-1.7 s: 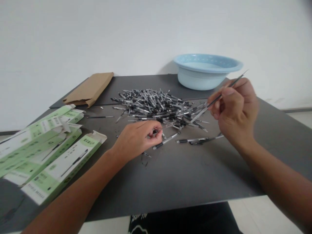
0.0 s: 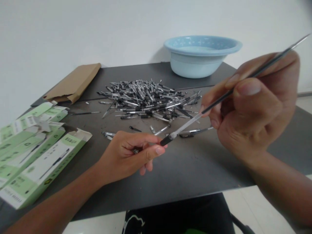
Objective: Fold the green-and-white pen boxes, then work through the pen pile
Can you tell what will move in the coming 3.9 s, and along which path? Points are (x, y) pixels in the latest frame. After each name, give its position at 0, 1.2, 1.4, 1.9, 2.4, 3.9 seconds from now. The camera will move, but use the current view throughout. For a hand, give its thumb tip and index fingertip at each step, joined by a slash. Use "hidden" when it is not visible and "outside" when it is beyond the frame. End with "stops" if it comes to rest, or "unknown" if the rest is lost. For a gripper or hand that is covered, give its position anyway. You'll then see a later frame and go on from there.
clear pen barrel with black grip: (152, 147) (155, 136) (156, 137) (157, 136) (122, 107) (10, 73)
thin black ink refill: (239, 86) (171, 122) (171, 123) hidden hidden hidden
left hand: (162, 150)/(165, 152) (161, 138)/(164, 141) (162, 139)/(166, 140) (159, 136)/(167, 140) (123, 105)/(133, 111) (14, 74)/(35, 83)
right hand: (236, 77)/(242, 84) (167, 130)/(160, 133) (168, 133)/(158, 133) (168, 128)/(161, 100) (181, 97)/(180, 88) (124, 105)/(124, 103)

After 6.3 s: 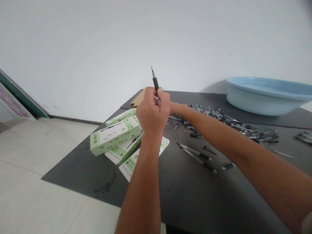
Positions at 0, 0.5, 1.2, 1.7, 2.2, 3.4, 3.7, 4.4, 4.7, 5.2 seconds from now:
clear pen barrel with black grip: (157, 91) (161, 93) (226, 123) (262, 163) (280, 171) stops
silver cone pen tip: hidden hidden (241, 115) outside outside outside outside outside outside outside
left hand: (160, 90)/(160, 101) (163, 92)/(163, 103) (231, 122)/(224, 131) (266, 163)/(257, 171) (285, 172)/(285, 179) (290, 179)/(282, 187) (290, 178)/(285, 185) (291, 177)/(283, 184) (287, 176)/(281, 181) (288, 176)/(280, 181)

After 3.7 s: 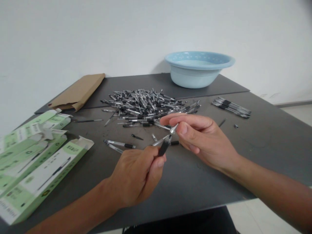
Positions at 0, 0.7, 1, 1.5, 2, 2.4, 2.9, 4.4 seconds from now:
silver cone pen tip: (174, 129) (173, 129) (174, 128) (172, 130) (169, 135) (169, 136) (166, 134) (164, 133)
left hand: (161, 160)/(161, 166) (161, 159)/(160, 165) (160, 159)/(160, 163) (160, 159)/(160, 163) (160, 158)/(161, 162) (167, 160)/(169, 167) (167, 161)/(169, 170) (168, 156)/(167, 166)
right hand: (176, 125)/(165, 122) (175, 126)/(166, 121) (175, 124)/(166, 120) (173, 127)/(165, 123) (165, 135)/(162, 133) (182, 125)/(157, 127) (171, 133)/(150, 139) (162, 139)/(152, 143)

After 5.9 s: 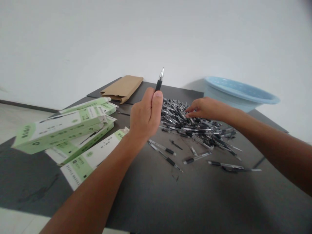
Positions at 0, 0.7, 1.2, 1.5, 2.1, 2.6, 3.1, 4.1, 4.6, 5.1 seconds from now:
clear pen barrel with black grip: (157, 92) (152, 90) (148, 86) (140, 83) (127, 81) (121, 80) (116, 78) (117, 77) (121, 78) (124, 80)
silver cone pen tip: (162, 73) (158, 71) (152, 69) (143, 64) (129, 61) (121, 58) (114, 54) (115, 53) (120, 55) (124, 58)
left hand: (158, 94)/(156, 108) (154, 90)/(154, 101) (151, 87)/(150, 100) (142, 84)/(143, 96) (129, 80)/(130, 93) (121, 79)/(127, 91) (116, 78)/(122, 90) (116, 75)/(125, 87) (123, 77)/(125, 90) (124, 79)/(128, 91)
right hand: (187, 116)/(186, 113) (174, 111)/(174, 112) (173, 112)/(172, 111) (174, 113)/(174, 112) (174, 108)/(176, 108) (174, 108)/(174, 108) (179, 109)/(177, 108) unknown

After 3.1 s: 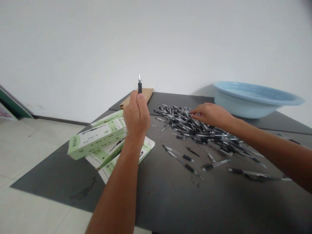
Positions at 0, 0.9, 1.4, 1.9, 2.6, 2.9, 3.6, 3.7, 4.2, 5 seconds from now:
clear pen barrel with black grip: (140, 95) (141, 94) (144, 95) (146, 96) (223, 141) (229, 160) (230, 164) (232, 164) (234, 165) (244, 164)
silver cone pen tip: (139, 78) (141, 77) (144, 78) (147, 80) (232, 126) (242, 149) (240, 155) (242, 155) (247, 158) hidden
clear pen cap with black clip: hidden hidden hidden hidden (239, 135) (259, 140) (273, 148) (276, 147) (281, 154) (270, 158)
left hand: (140, 95)/(145, 104) (141, 93)/(147, 101) (146, 94)/(147, 103) (147, 95)/(149, 104) (228, 144)/(227, 150) (237, 163)/(230, 169) (232, 165)/(232, 172) (235, 165)/(234, 171) (239, 169)/(239, 170) (240, 170)/(231, 170)

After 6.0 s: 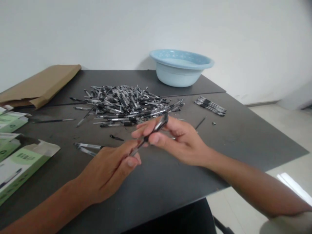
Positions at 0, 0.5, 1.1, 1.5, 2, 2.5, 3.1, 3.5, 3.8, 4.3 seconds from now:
clear pen barrel with black grip: (146, 138) (205, 102) (207, 109) stops
clear pen cap with black clip: (161, 123) (194, 94) hidden hidden hidden hidden hidden hidden hidden hidden
left hand: (136, 156)/(142, 155) (125, 140)/(138, 140) (125, 141)/(131, 153) (126, 145)/(139, 144) (125, 149)/(139, 143) (127, 149)/(139, 142) (127, 149)/(139, 140) (133, 149)/(138, 141) (135, 146)/(133, 141) (91, 109)/(90, 116)
right hand: (151, 141)/(146, 134) (196, 98)/(197, 99) (204, 112)/(200, 107) (202, 110)/(199, 105) (203, 110)/(201, 107) (206, 111)/(204, 108) (208, 112)/(206, 109) (208, 111)/(206, 109) (206, 110)/(206, 106) (192, 95)/(194, 92)

